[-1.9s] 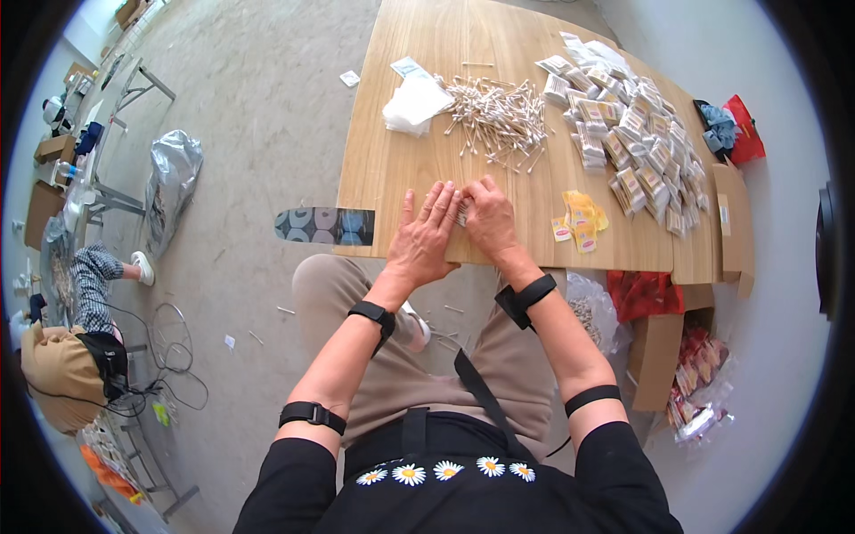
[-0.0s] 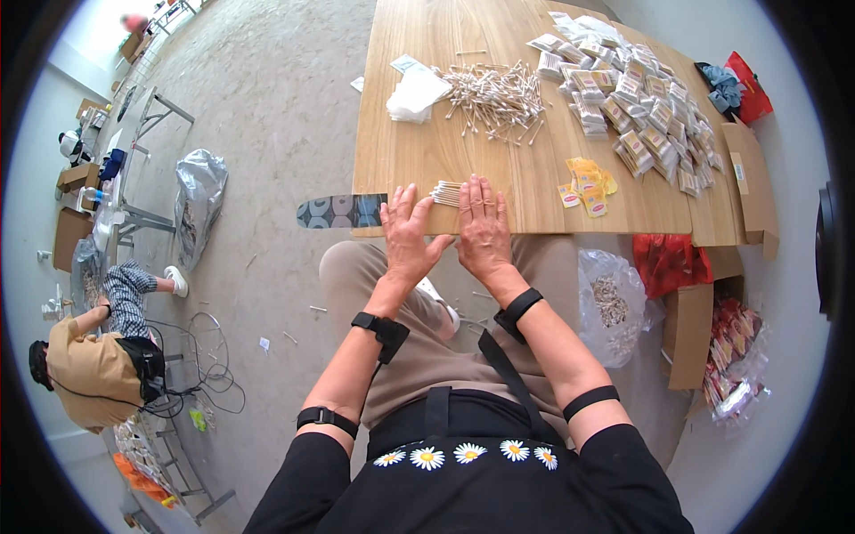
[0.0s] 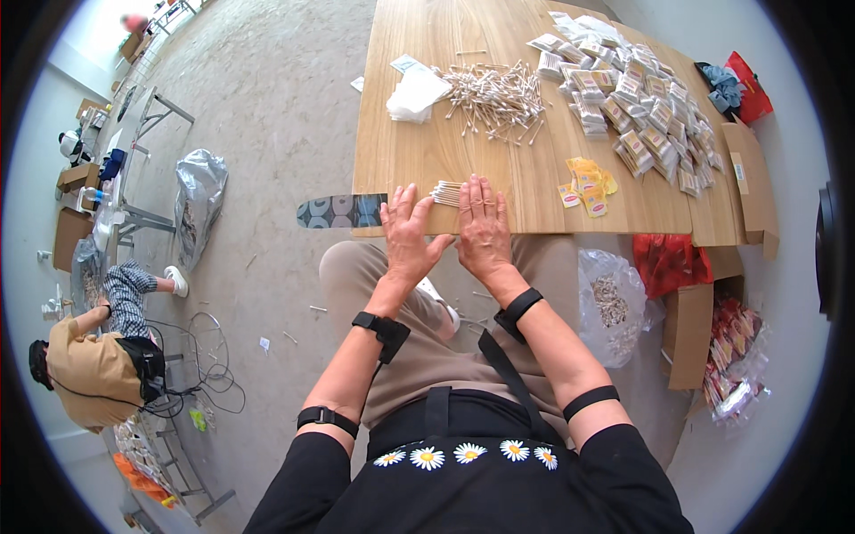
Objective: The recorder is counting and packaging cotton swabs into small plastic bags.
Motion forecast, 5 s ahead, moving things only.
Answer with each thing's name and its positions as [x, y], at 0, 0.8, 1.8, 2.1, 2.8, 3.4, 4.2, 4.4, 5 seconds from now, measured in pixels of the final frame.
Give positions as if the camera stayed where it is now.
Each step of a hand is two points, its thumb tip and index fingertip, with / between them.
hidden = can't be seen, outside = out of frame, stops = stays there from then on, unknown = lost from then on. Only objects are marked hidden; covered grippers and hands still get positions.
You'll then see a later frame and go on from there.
left hand: [449, 239]/[431, 197] [453, 241]/[429, 196] [452, 243]/[440, 190] [456, 247]/[444, 181] [447, 250]/[420, 186] [440, 231]/[425, 174] [452, 221]/[450, 179] stops

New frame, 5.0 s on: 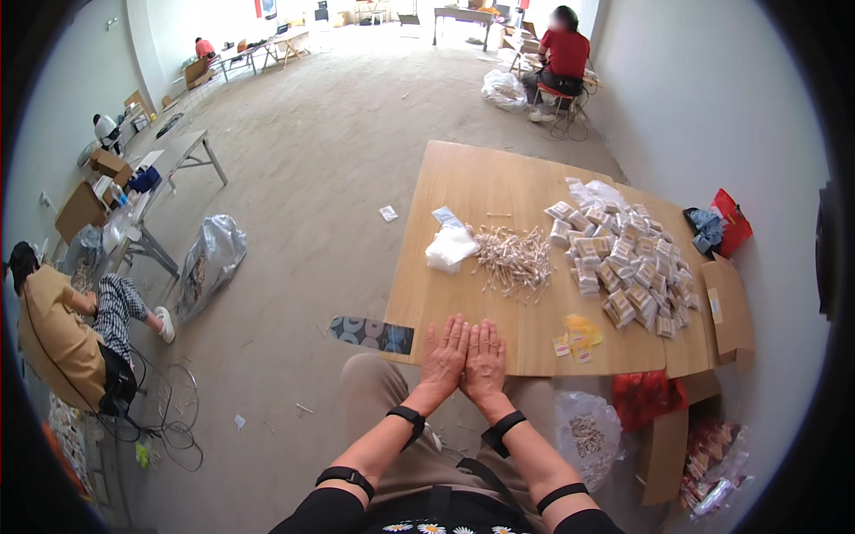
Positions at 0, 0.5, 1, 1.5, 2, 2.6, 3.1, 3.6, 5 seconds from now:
single cotton swab: hidden hidden [514, 298] [483, 334] [483, 334] hidden hidden hidden hidden
single cotton swab: hidden hidden hidden [543, 290] [523, 319] [476, 327] hidden hidden hidden
single cotton swab: hidden hidden hidden hidden hidden hidden [525, 298] [484, 332] hidden
single cotton swab: hidden hidden hidden hidden hidden hidden hidden [500, 280] [474, 313]
right hand: [462, 361]/[476, 327] [461, 365]/[476, 329] [520, 311]/[526, 300] [536, 301]/[541, 302] [528, 326]/[528, 324] [477, 330]/[477, 329] [519, 312]/[521, 309] [499, 287]/[505, 289] [487, 321]/[486, 316]

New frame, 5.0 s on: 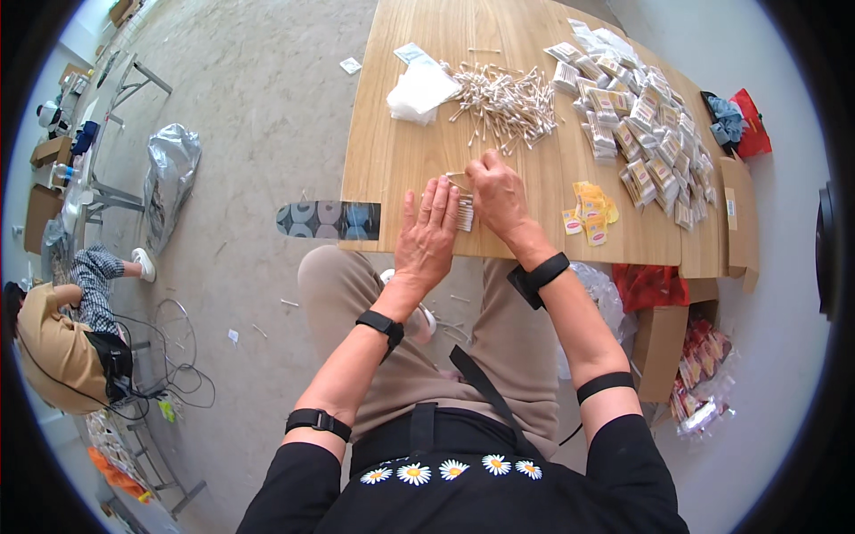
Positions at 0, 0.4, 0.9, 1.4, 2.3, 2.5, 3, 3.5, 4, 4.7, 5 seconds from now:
row of cotton swabs: [460, 214] [458, 214] [459, 212] [455, 212] hidden hidden [432, 203] [435, 205] stops
left hand: [441, 231]/[453, 188] [440, 233]/[454, 188] [439, 233]/[454, 186] [441, 230]/[448, 188] [434, 237]/[439, 189] [434, 237]/[436, 193] [423, 246]/[415, 187] [420, 250]/[418, 192] [421, 254]/[423, 220] [424, 250]/[424, 214] [428, 258]/[424, 215]
right hand: [475, 183]/[474, 176] [474, 187]/[474, 180] [465, 182]/[464, 183] [460, 227]/[467, 189] [444, 237]/[453, 188] [440, 240]/[449, 192] [442, 236]/[453, 187] [440, 239]/[453, 186] [444, 236]/[452, 187] stops

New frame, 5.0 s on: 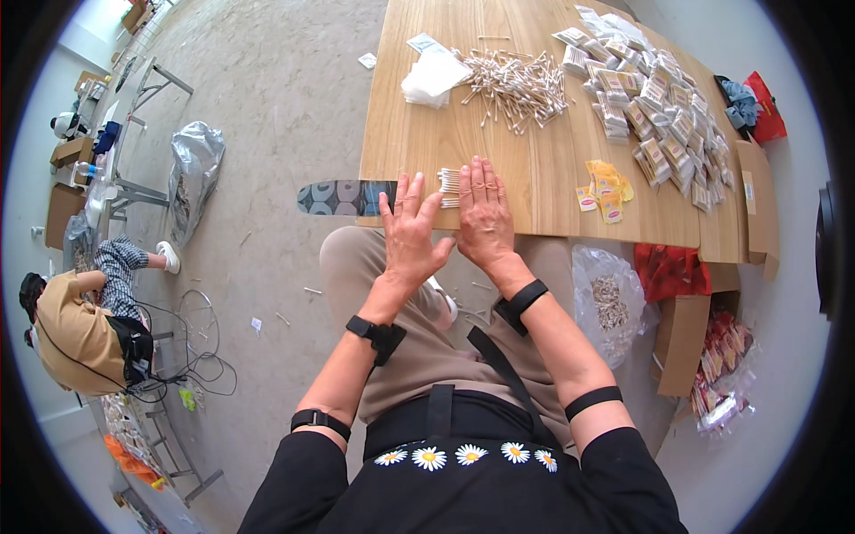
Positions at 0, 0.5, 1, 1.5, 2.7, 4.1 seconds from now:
left hand: [445, 237]/[440, 195] [447, 238]/[442, 192] [446, 239]/[441, 189] [444, 232]/[438, 180] [449, 238]/[441, 179] [439, 169]/[436, 169]

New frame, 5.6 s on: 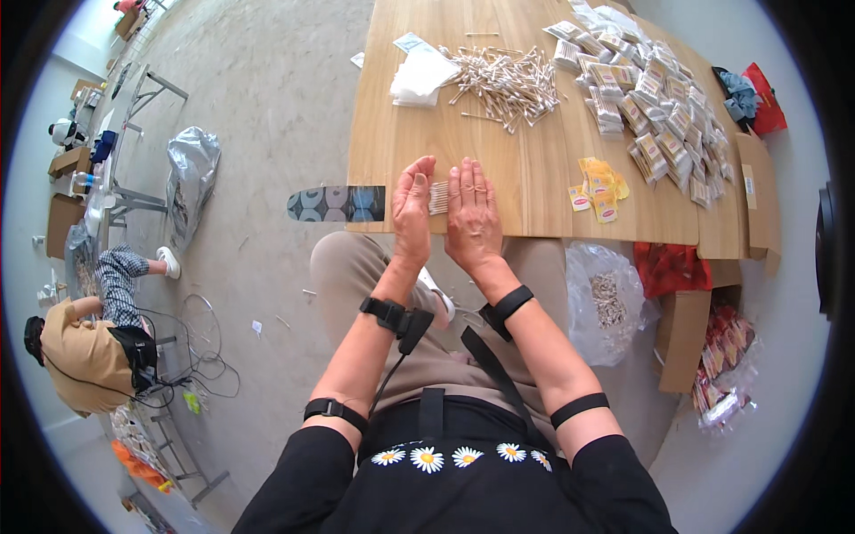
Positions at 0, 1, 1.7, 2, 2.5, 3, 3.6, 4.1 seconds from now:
left hand: [420, 170]/[431, 157] [424, 216]/[429, 210] [424, 214]/[429, 206] [424, 214]/[428, 207] [420, 210]/[427, 201] [419, 207]/[427, 195] [420, 204]/[427, 189] [425, 195]/[428, 181]

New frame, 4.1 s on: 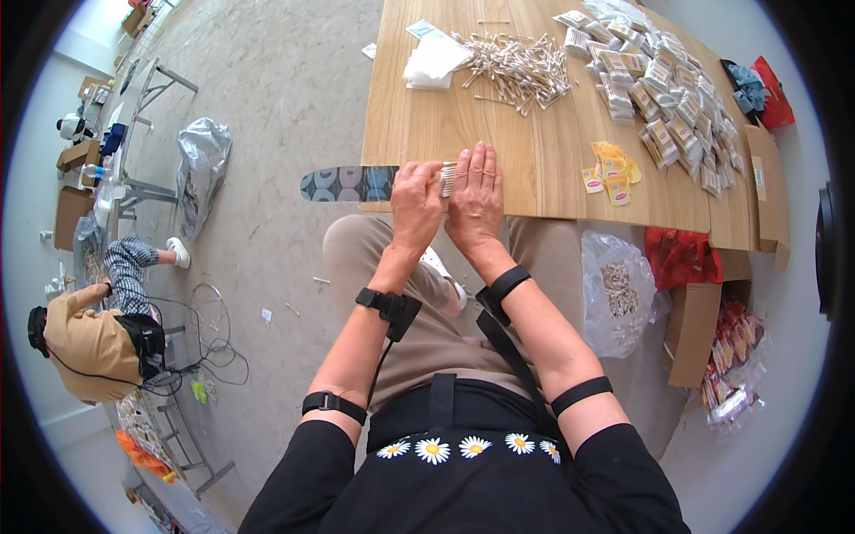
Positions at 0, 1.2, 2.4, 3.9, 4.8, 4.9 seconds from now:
yellow paper label: [619, 195] hidden hidden [609, 172] [600, 164] [566, 166]
left hand: [437, 177]/[440, 163] [452, 232]/[451, 168] [446, 210]/[455, 165] [451, 223]/[456, 165] stops
right hand: [457, 191]/[469, 151] [474, 215]/[489, 160] [484, 204]/[512, 157] [596, 171]/[610, 177] [604, 156]/[603, 155] [567, 159]/[564, 158]

